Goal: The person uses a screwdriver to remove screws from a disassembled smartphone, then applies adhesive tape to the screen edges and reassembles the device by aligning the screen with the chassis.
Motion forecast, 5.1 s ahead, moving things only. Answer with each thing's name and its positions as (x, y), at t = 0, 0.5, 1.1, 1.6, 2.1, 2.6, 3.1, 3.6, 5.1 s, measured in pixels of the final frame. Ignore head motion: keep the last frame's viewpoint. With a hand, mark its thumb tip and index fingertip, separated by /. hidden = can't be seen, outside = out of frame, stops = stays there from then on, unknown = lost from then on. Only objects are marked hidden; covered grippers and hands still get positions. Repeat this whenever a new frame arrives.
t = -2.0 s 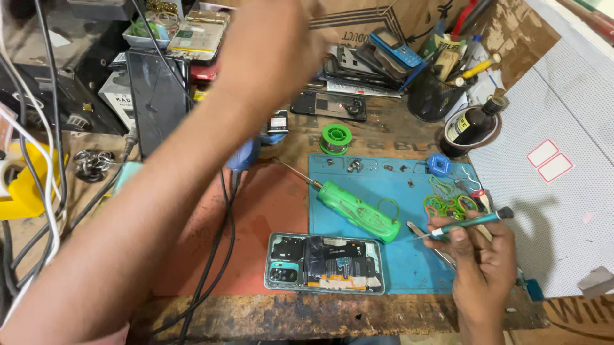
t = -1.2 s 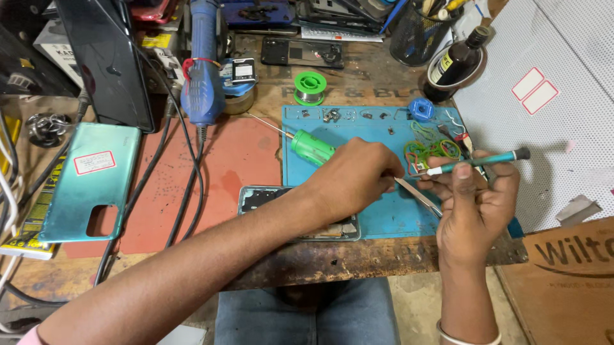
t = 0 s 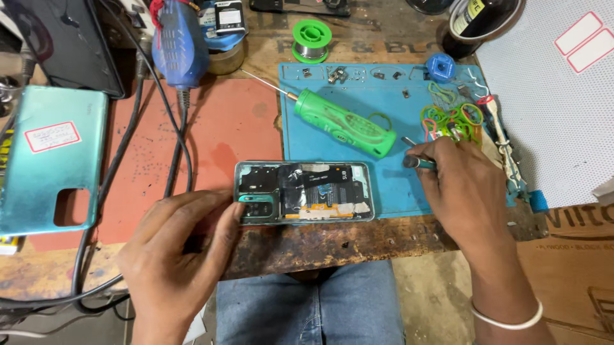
teal precision screwdriver: (422, 163) (419, 89) (436, 25) (297, 139) (300, 138) (288, 143) (287, 140) (291, 146) (313, 135)
opened smartphone chassis: (304, 193) (312, 201) stops
left hand: (234, 208)/(219, 195) (264, 224)/(231, 187) (283, 252)/(236, 181) (274, 241)/(241, 214) (274, 241)/(242, 213) (275, 243)/(243, 209) (272, 237)/(243, 202) (287, 182)/(288, 172) (284, 201)/(266, 165)
right hand: (426, 169)/(424, 154) (414, 104)/(433, 88) (415, 50)/(420, 36) (297, 157)/(319, 94) (298, 158)/(318, 97) (275, 181)/(293, 111) (283, 164)/(299, 105) (287, 163)/(301, 111) (300, 161)/(341, 94)

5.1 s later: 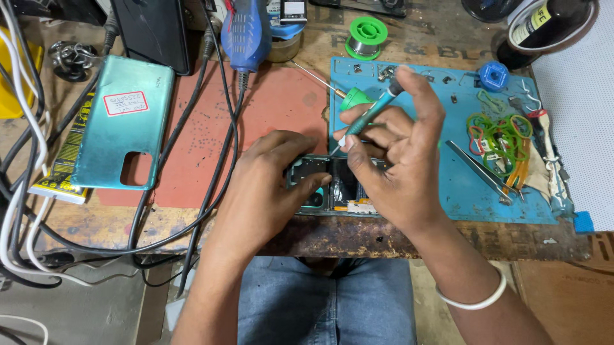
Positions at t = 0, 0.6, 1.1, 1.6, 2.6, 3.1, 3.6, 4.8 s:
teal precision screwdriver: (367, 116) (368, 116) (544, 92) (500, 99) (420, 118) (434, 118) (430, 118) (406, 104)
phone back cover, teal outside and black inside: (125, 123) (125, 123) (125, 123) (125, 123) (127, 120) (303, 108) (293, 105) (280, 119)
green soldering iron: (365, 105) (365, 105) (365, 105) (365, 105) (365, 105) (365, 105) (365, 105) (388, 120)
left hand: (326, 178)/(312, 141) (323, 166)/(319, 156) (336, 118)/(327, 114) (265, 134)/(259, 132) (127, 118)/(118, 115) (295, 141)/(283, 145) (306, 126)/(304, 131) (262, 120)/(260, 102)
right hand: (347, 141)/(406, 76) (352, 139)/(417, 82) (514, 102)/outside (468, 121)/(587, 95) (432, 137)/(442, 85) (439, 139)/(456, 86) (438, 138)/(452, 92) (378, 139)/(414, 101)

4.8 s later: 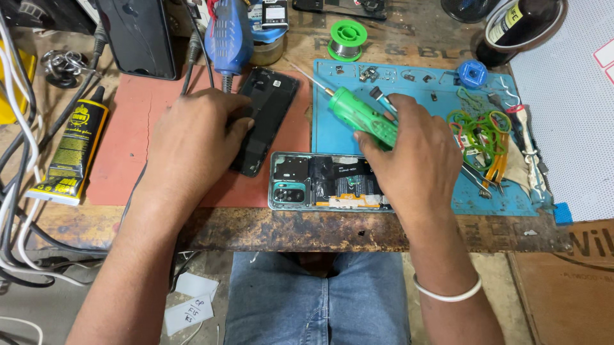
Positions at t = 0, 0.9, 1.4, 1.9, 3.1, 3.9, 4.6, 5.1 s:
teal precision screwdriver: (387, 103) (332, 140) (319, 151) (319, 156) (323, 151) (320, 155) (334, 140) (336, 141)
opened smartphone chassis: (334, 182) (331, 184) (331, 185) (338, 184) (329, 183) (333, 185) (319, 182) (318, 183)
left hand: (247, 121)/(245, 104) (306, 215)/(278, 196) (298, 201)/(284, 181) (317, 181)/(304, 173) (318, 208)/(287, 162) (310, 187)/(303, 175) (311, 207)/(287, 165) (254, 128)/(247, 97)
right hand: (362, 138)/(394, 100) (329, 159)/(364, 101) (309, 173)/(332, 126) (304, 189)/(339, 129) (315, 173)/(345, 117) (313, 185)/(340, 124) (324, 165)/(369, 98) (325, 161)/(375, 100)

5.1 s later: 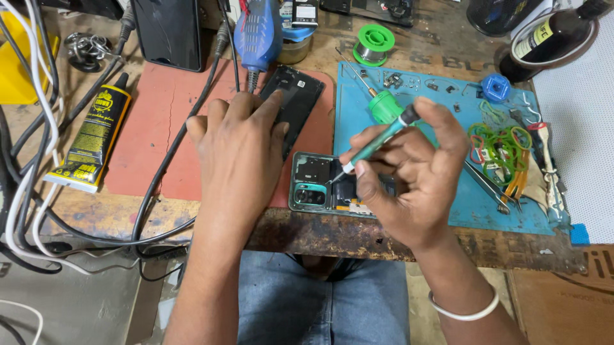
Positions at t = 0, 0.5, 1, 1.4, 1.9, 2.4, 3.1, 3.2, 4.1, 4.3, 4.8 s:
teal precision screwdriver: (374, 145) (353, 172) (349, 192) (345, 187) (350, 187) (351, 184) (359, 176) (358, 177) (409, 154) (373, 162) (361, 162)
opened smartphone chassis: (352, 186) (347, 184) (351, 187) (352, 188) (352, 189) (352, 185) (351, 185) (351, 185) (352, 185) (352, 185) (334, 186)
left hand: (284, 124)/(279, 92) (307, 214)/(306, 180) (330, 218)/(325, 190) (336, 211)/(321, 200) (338, 217)/(316, 195) (338, 210)/(329, 197) (339, 230)/(318, 187) (339, 230)/(318, 187) (283, 122)/(281, 108) (278, 125)/(277, 101) (318, 232)/(315, 168)
right hand: (358, 163)/(422, 107) (342, 196)/(384, 140) (347, 213)/(374, 166) (337, 215)/(373, 166) (330, 213)/(369, 160) (343, 207)/(377, 158) (347, 199)/(391, 143) (348, 200)/(390, 142) (385, 165)/(470, 119) (359, 181)/(418, 125) (347, 177)/(403, 128)

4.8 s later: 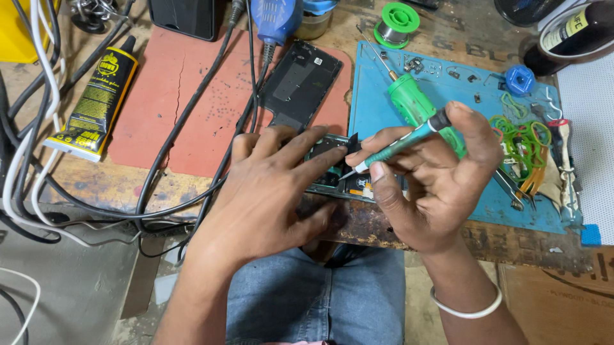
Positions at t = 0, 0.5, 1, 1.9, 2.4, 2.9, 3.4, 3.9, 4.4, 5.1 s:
teal precision screwdriver: (395, 148) (401, 146) (394, 144) (335, 165) (347, 146) (348, 153) (351, 150) (355, 147) (358, 145) (349, 151)
opened smartphone chassis: (359, 172) (366, 172) (363, 170) (361, 173) (379, 164) (373, 162) (372, 169) stops
bunch of black power cables: (246, 117) (246, 117) (246, 117) (246, 117) (246, 117) (246, 117) (260, 111) (253, 106) (255, 101) (230, 94)
left hand: (334, 217)/(338, 150) (330, 210)/(334, 127) (333, 217)/(321, 109) (317, 208)/(311, 98) (323, 187)/(315, 151) (309, 188)/(311, 154) (257, 153)/(253, 137) (249, 143)/(244, 120) (245, 139)/(249, 118) (220, 124)/(246, 100)
right hand: (376, 163)/(452, 114) (382, 166)/(458, 115) (374, 164)/(448, 113) (327, 181)/(362, 130) (333, 173)/(364, 120) (334, 170)/(366, 119) (328, 174)/(367, 126) (320, 182)/(364, 122) (335, 172)/(383, 111) (328, 179)/(383, 111)

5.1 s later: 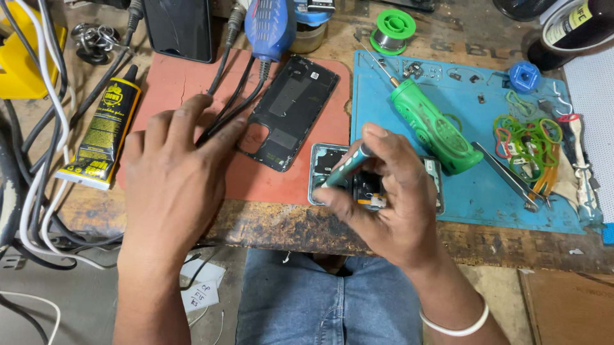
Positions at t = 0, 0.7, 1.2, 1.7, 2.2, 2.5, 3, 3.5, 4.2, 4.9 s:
teal precision screwdriver: (343, 169) (357, 156) (383, 151) (389, 124) (359, 108) (323, 112) (330, 103) stops
opened smartphone chassis: (375, 178) (375, 178) (368, 173) (364, 170) (363, 171) (362, 172) (365, 174) (366, 177) (373, 176) (372, 175)
left hand: (216, 146)/(239, 120) (250, 178)/(263, 153) (309, 192)/(304, 180) (295, 156)/(293, 129) (323, 205)/(299, 187) (323, 204)/(294, 195) (324, 206)/(297, 193) (314, 153)/(318, 140) (309, 157)/(309, 152) (321, 157)/(312, 144)
right hand: (326, 196)/(375, 128) (340, 183)/(394, 113) (363, 167)/(449, 122) (369, 143)/(443, 103) (342, 129)/(397, 74) (313, 137)/(339, 74) (321, 126)/(352, 59) (319, 127)/(353, 60) (311, 137)/(355, 75) (305, 132)/(351, 63)

